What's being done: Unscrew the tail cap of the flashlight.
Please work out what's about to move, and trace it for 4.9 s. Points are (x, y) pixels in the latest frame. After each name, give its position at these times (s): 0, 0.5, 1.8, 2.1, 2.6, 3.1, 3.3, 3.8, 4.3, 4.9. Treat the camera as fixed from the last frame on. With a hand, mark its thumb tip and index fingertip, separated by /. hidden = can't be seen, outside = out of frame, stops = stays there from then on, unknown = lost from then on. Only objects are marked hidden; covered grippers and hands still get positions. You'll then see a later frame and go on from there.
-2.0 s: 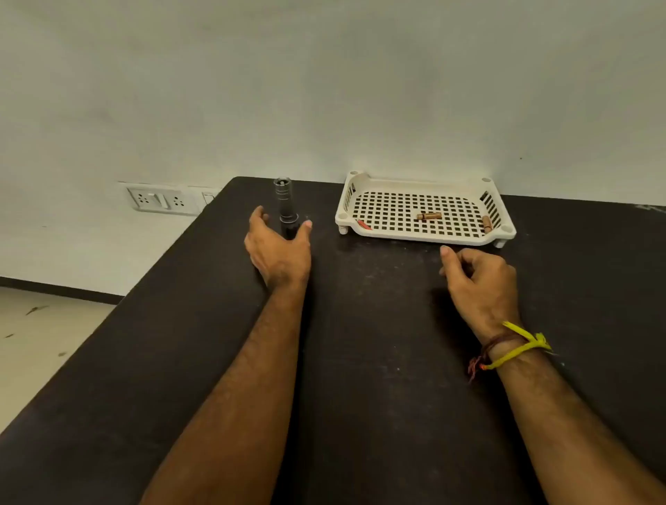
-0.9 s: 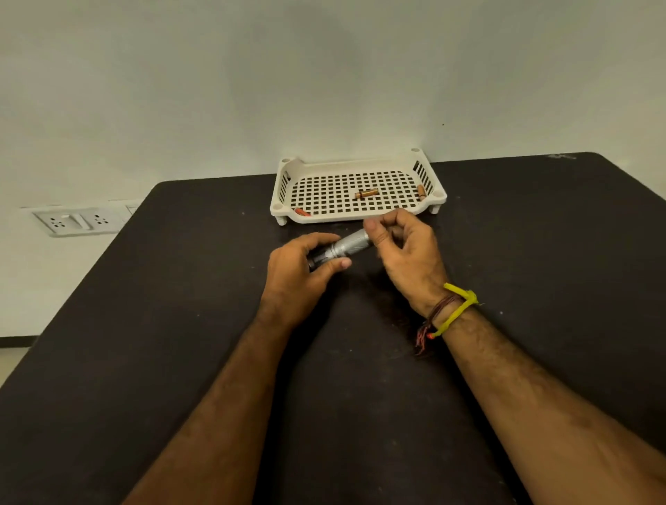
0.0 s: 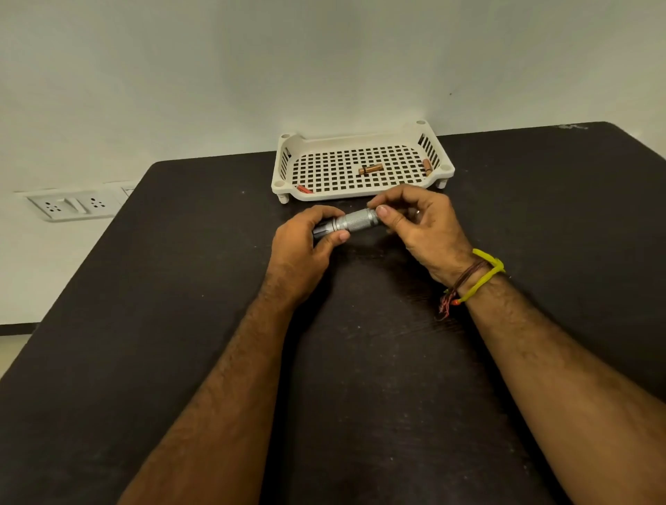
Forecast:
grey metal flashlight body: (343, 224) (345, 220) (343, 220) (345, 221) (344, 221) (345, 219) (344, 219) (347, 217) (346, 214) (339, 206)
silver flashlight tail cap: (376, 216) (378, 209) (376, 209) (378, 210) (377, 211) (379, 206) (379, 207) (376, 203) (371, 198) (428, 185)
right hand: (377, 208)/(372, 204) (379, 205)/(379, 198) (375, 205)/(376, 200) (375, 207)/(375, 203) (375, 209)/(376, 203) (377, 208)/(380, 193) (378, 209)/(378, 196) (368, 203)/(370, 191) (374, 206)/(365, 183) (419, 189)/(430, 178)

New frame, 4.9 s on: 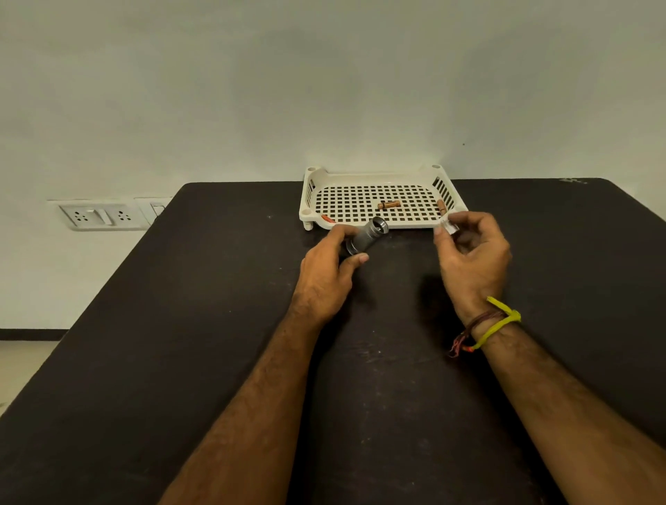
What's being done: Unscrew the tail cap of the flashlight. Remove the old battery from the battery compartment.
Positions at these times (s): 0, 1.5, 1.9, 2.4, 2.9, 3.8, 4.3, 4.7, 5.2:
grey metal flashlight body: (364, 237) (359, 226) (342, 213) (277, 218) (276, 236) stops
silver flashlight tail cap: (448, 225) hidden hidden (456, 253) stops
black cylindrical battery holder: hidden (409, 239) (401, 240) (385, 243) (383, 254) (386, 250) (374, 251) (371, 252) (374, 260)
black and copper battery: hidden hidden hidden hidden hidden (388, 247) (376, 246) (374, 248) (380, 255)
left hand: (365, 254)/(361, 233) (360, 230)/(328, 212) (341, 222)/(329, 211) (278, 228)/(270, 224) (285, 240)/(265, 235) (377, 252)/(379, 242) (371, 255)/(373, 235) (374, 256)/(373, 232) (379, 262)/(375, 239)
right hand: (438, 228)/(448, 219) (415, 228)/(408, 225) (393, 244)/(401, 230) (380, 246)/(388, 234) (379, 247)/(384, 230) (392, 244)/(392, 225) (380, 252)/(383, 239) (381, 252)/(380, 238) (380, 250)/(392, 249)

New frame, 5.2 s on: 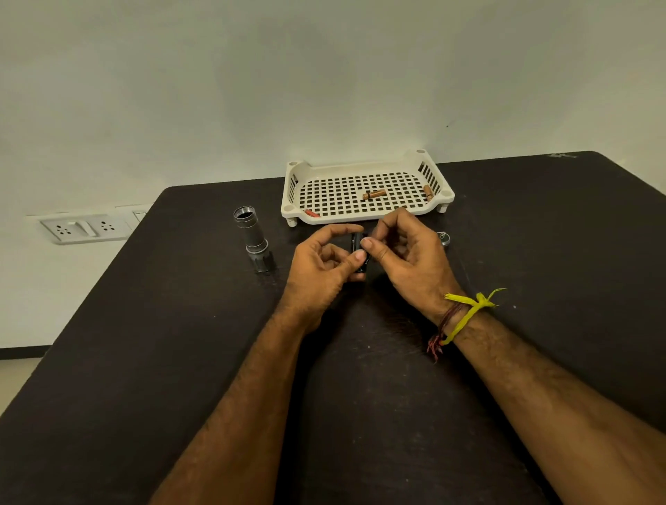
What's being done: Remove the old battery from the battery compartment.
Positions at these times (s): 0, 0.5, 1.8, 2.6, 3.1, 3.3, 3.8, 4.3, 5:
black cylindrical battery holder: (359, 252) (340, 244) (349, 246) (346, 247) (344, 246) (332, 246) (337, 241) (351, 242) (345, 242)
black and copper battery: (365, 247) (372, 254) hidden hidden hidden (366, 268) stops
copper battery with black band: hidden (344, 243) (351, 244) (350, 244) (357, 238) (376, 239) (369, 247) stops
left hand: (365, 254)/(359, 230) (335, 243)/(345, 222) (351, 246)/(353, 223) (349, 240)/(344, 228) (345, 242)/(340, 228) (326, 244)/(333, 225) (346, 243)/(340, 219) (347, 243)/(348, 219) (349, 241)/(345, 219)
right hand: (365, 242)/(376, 240) (363, 249)/(369, 236) (357, 256)/(355, 246) (363, 250)/(355, 236) (363, 249)/(363, 235) (383, 247)/(377, 236) (383, 244)/(378, 233) (374, 236)/(368, 228) (359, 254)/(356, 244)

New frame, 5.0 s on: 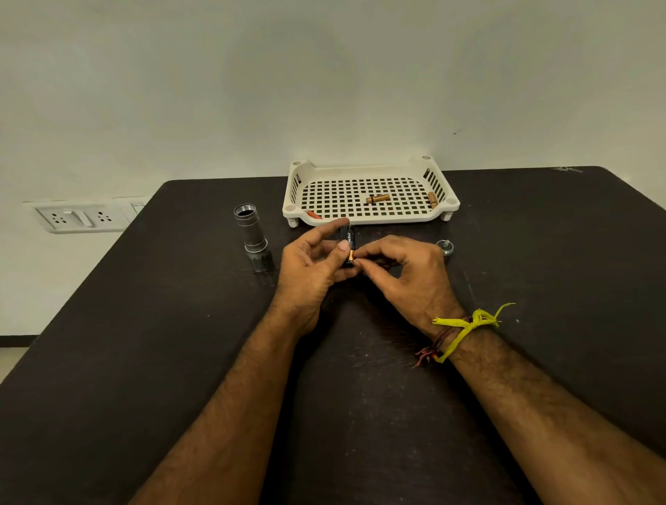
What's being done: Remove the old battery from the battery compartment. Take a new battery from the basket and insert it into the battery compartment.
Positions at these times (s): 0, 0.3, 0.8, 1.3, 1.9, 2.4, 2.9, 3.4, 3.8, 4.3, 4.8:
black cylindrical battery holder: (347, 246) (350, 248) (349, 250) (342, 246) (330, 242) (315, 239) (307, 231) (307, 232) (332, 234) (346, 241) (341, 236)
black and copper battery: (351, 247) (354, 249) (360, 244) (374, 232) (372, 261) stops
red battery: (314, 214) (314, 214) (314, 214) (314, 214) (314, 214) (314, 214) (316, 202) (318, 189) (354, 239) (361, 229) (348, 237)
left hand: (350, 245)/(348, 222) (352, 248)/(350, 226) (351, 247)/(346, 230) (347, 241)/(336, 224) (321, 235)/(322, 218) (304, 228)/(306, 215) (300, 229)/(302, 214) (306, 230)/(303, 212) (334, 236)/(332, 211) (344, 238)/(341, 217) (334, 236)/(336, 213)
right hand: (360, 259)/(358, 249) (362, 262)/(356, 250) (374, 246)/(368, 234) (383, 238)/(382, 229) (389, 247)/(380, 234) (391, 241)/(382, 230) (314, 208)/(318, 204) (316, 187)/(321, 182) (354, 242)/(353, 223) (364, 226)/(374, 224) (355, 231)/(368, 235)

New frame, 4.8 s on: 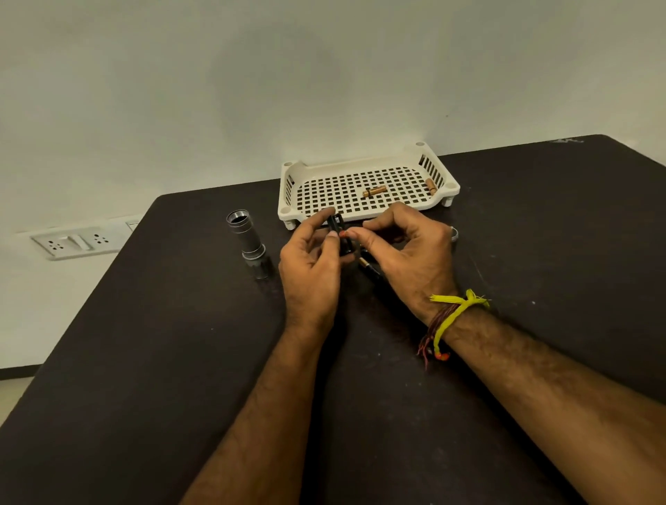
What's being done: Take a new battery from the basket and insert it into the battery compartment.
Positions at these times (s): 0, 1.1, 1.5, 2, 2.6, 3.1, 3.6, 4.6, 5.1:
red battery: (348, 233) (346, 231) (340, 235) (331, 226) hidden hidden hidden hidden hidden
copper battery with black band: (374, 191) (374, 191) (374, 191) (374, 191) (360, 174) (356, 223) (341, 232) (336, 225) hidden
right hand: (354, 226)/(368, 229) (350, 241)/(357, 238) (387, 212)/(385, 218) (385, 189)/(378, 185) (364, 178)/(360, 170) (361, 215)/(369, 206) (346, 234)/(341, 228) (397, 176)/(397, 175) (392, 172)/(398, 164)

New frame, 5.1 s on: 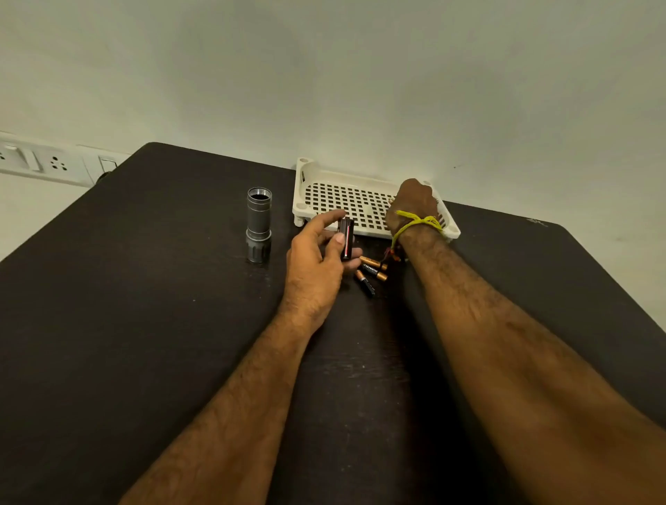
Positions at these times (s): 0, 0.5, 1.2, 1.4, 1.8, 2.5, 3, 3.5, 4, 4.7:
grey metal flashlight body: (259, 224) (259, 224) (259, 224) (259, 224) (259, 224) (259, 224) (259, 224) (259, 224) (259, 224) (330, 234)
black cylindrical battery holder: (346, 238) (349, 244) (340, 236) (340, 235) (339, 239) (345, 234) (362, 228) (370, 233) (395, 219) (393, 217)
red battery: hidden (351, 246) hidden hidden hidden hidden hidden hidden hidden (388, 216)
copper-orange battery: hidden (381, 235) (357, 235) (354, 236) (347, 236) (351, 233) hidden hidden hidden hidden
left hand: (338, 236)/(345, 210) (340, 239)/(352, 221) (333, 232)/(338, 211) (336, 233)/(341, 212) (338, 235)/(340, 219) (357, 244)/(347, 217) (364, 239)/(358, 215) (358, 242)/(362, 216) (320, 214)/(238, 173) (349, 239)/(341, 213)
right hand: (401, 200)/(406, 195) (381, 234)/(390, 219) (360, 242)/(370, 245) (351, 248)/(364, 250) (345, 254)/(350, 256) (415, 218)/(404, 225) (381, 233)/(384, 218) (366, 241)/(376, 219) (409, 217)/(393, 215) (394, 226)/(420, 204)

